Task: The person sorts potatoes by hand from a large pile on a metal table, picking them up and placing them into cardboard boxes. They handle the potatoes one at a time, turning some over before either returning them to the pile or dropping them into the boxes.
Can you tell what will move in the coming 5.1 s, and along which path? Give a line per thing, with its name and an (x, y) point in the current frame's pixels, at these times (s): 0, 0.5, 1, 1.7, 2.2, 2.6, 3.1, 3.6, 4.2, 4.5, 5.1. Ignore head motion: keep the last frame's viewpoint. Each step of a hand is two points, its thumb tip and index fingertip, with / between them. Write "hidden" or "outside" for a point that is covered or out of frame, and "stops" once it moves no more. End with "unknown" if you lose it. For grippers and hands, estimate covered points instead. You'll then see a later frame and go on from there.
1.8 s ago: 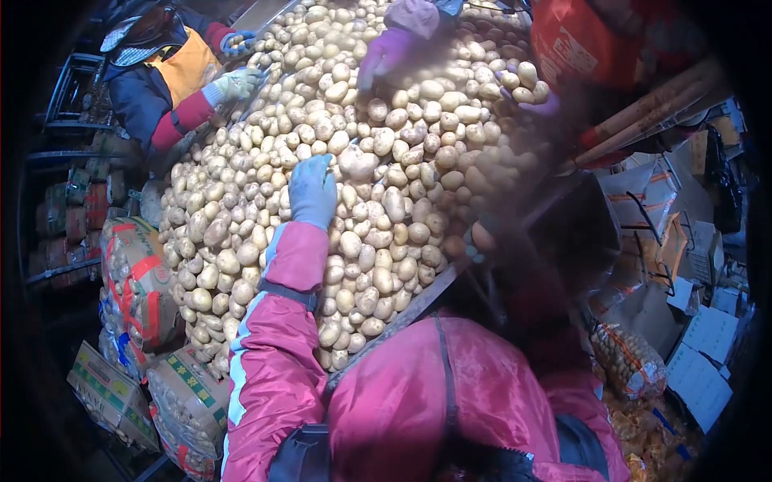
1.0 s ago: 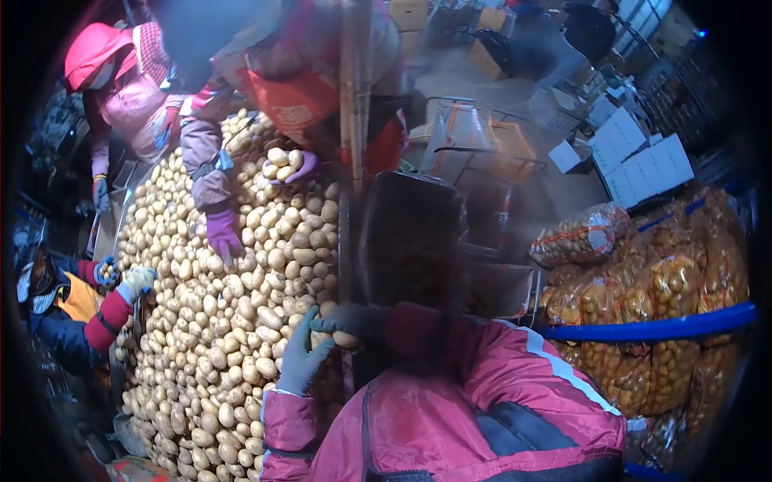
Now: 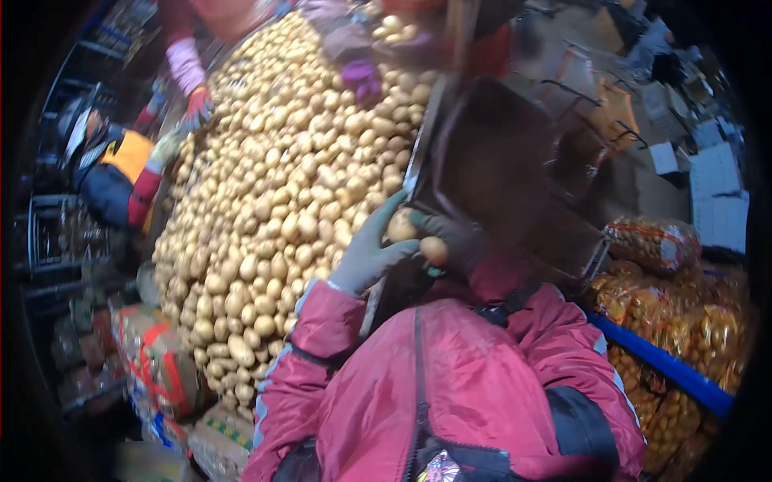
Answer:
small oval potato: (433, 251) (448, 252) (453, 247) (538, 228) (569, 189) hidden hidden hidden hidden hidden hidden
blemished pale potato: (402, 225) (420, 235) (426, 222) (527, 197) (566, 159) hidden hidden hidden hidden hidden hidden
left hand: (411, 240)/(402, 196) (435, 253)/(428, 206) (404, 200)/(428, 202) (416, 199)/(425, 189) (318, 207)/(324, 199) (302, 214)/(298, 204) (348, 160)/(329, 139) (254, 264)/(239, 255) (265, 246)/(233, 238) (313, 208)/(292, 192) (298, 157)/(283, 143)
right hand: (408, 214)/(392, 218) (426, 212)/(405, 228) (433, 223)/(413, 207) (537, 186)/(511, 197) (576, 152)/(549, 164) (502, 146)/(494, 146) (364, 205)/(353, 206) (299, 149)/(295, 143) (294, 160)/(289, 153) (305, 130)/(301, 140) (343, 159)/(338, 174)

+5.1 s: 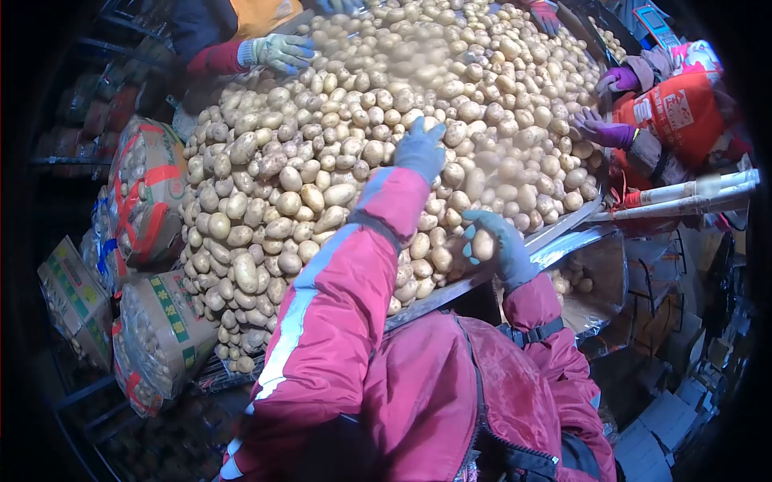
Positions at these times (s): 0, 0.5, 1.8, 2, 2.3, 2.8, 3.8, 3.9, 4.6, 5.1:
oval yellow potato: (482, 245) (501, 254) hidden hidden hidden hidden hidden hidden hidden hidden
long pale potato: (429, 125) (453, 134) (276, 266) (278, 297) (291, 311) (285, 306) hidden hidden hidden hidden
pale oval potato: hidden hidden hidden hidden hidden hidden hidden hidden (232, 271) (222, 224)
left hand: (443, 152)/(441, 124) (468, 144)/(457, 129) (265, 253)/(284, 237) (272, 282)/(288, 270) (285, 296)/(301, 286) (276, 294)/(290, 281) (400, 302)/(391, 265) (438, 313)/(438, 280) (246, 273)/(225, 251) (230, 227)/(213, 206)
right hand: (487, 214)/(468, 216) (505, 214)/(482, 216) (391, 209)/(388, 192) (380, 265)/(378, 251) (405, 260)/(385, 240) (338, 251)/(326, 231) (378, 330)/(362, 308) (407, 322)/(394, 307) (335, 280)/(328, 268) (303, 297)/(306, 289)

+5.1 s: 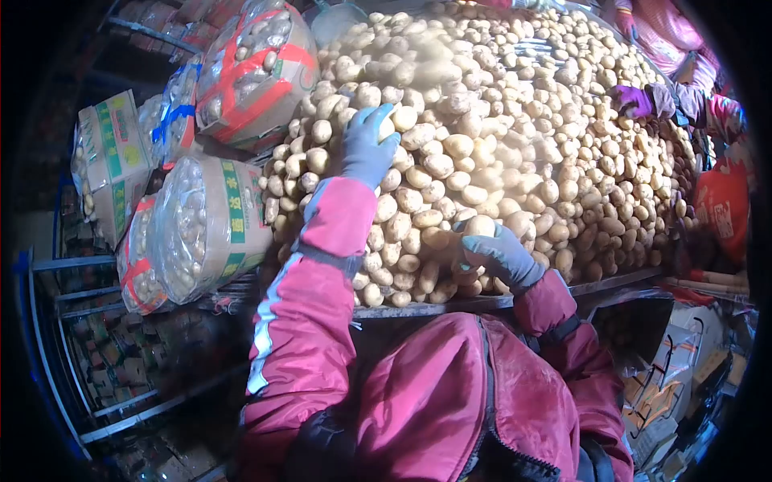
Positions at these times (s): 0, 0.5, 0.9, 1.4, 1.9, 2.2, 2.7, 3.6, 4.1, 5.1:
round yellow potato: (480, 229) (542, 258) (627, 358) hidden hidden hidden hidden hidden hidden hidden
pale oval potato: (385, 128) (529, 227) (634, 337) hidden hidden hidden hidden hidden hidden hidden
oval tan potato: hidden hidden hidden hidden hidden hidden (399, 141) (522, 278) (568, 344) (636, 441)
oblong tan potato: hidden hidden hidden hidden hidden hidden hidden (531, 199) (574, 311) (650, 434)
left hand: (393, 136)/(384, 105) (534, 235)/(533, 195) (587, 264)/(591, 248) (563, 292)/(572, 278) (411, 155)/(408, 125) (360, 170)/(354, 153) (362, 126)/(356, 106) (538, 205)/(539, 176) (560, 289)/(565, 268) (500, 307)/(523, 278)
right hand: (468, 240)/(463, 234) (557, 230)/(530, 205) (647, 354)/(642, 327) (663, 356)/(663, 341) (491, 178)/(481, 170) (373, 132)/(372, 110) (394, 145)/(393, 139) (547, 217)/(531, 198) (583, 314)/(565, 309) (657, 445)/(656, 438)

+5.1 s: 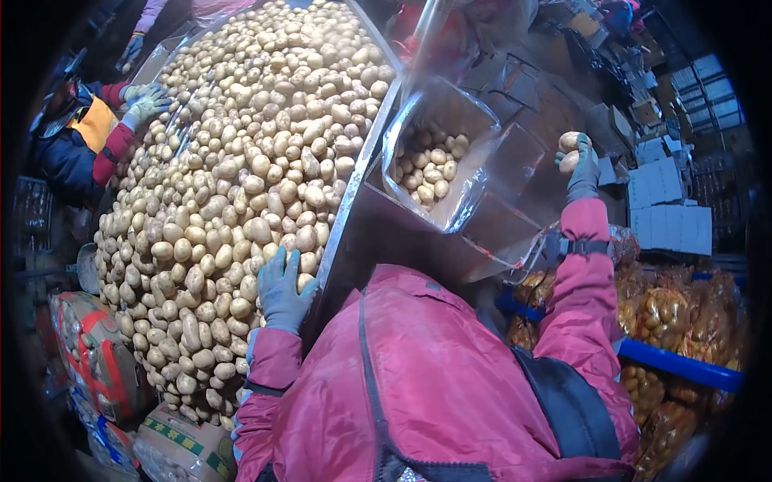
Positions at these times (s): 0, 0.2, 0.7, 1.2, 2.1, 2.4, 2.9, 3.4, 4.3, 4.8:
speckled oblong potato: hidden hidden hidden (248, 336) (255, 271) (258, 254) (232, 262) hidden hidden hidden
round tan potato: hidden hidden hidden hidden hidden (166, 382) (163, 327) hidden hidden hidden
left hand: (314, 283)/(294, 251) (312, 285)/(293, 253) (303, 291)/(284, 268) (237, 342)/(242, 332) (242, 291)/(225, 282) (177, 376)/(161, 386) (164, 328)/(149, 325) (336, 220)/(301, 177) (247, 249)/(231, 234) (224, 329)/(208, 320)
right hand: (586, 134)/(578, 135) (550, 130)/(547, 123) (312, 245)/(306, 244) (267, 242)/(248, 237) (254, 277)/(243, 273) (254, 269)/(253, 266) (234, 285)/(223, 268) (306, 208)/(295, 206) (409, 114)/(396, 111) (235, 235)/(225, 214)

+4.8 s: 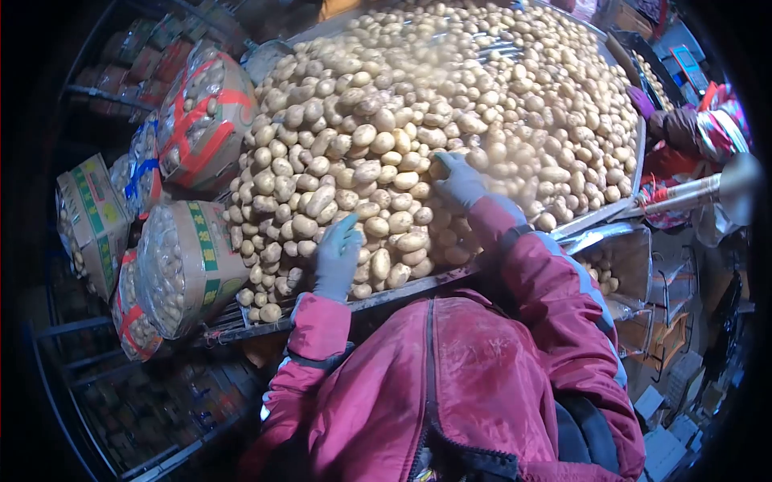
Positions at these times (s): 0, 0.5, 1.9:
left hand: (356, 236)/(350, 216) (395, 187)/(391, 162) (466, 207)/(466, 185)
right hand: (432, 180)/(438, 155) (476, 203)/(467, 190) (604, 251)/(592, 247)

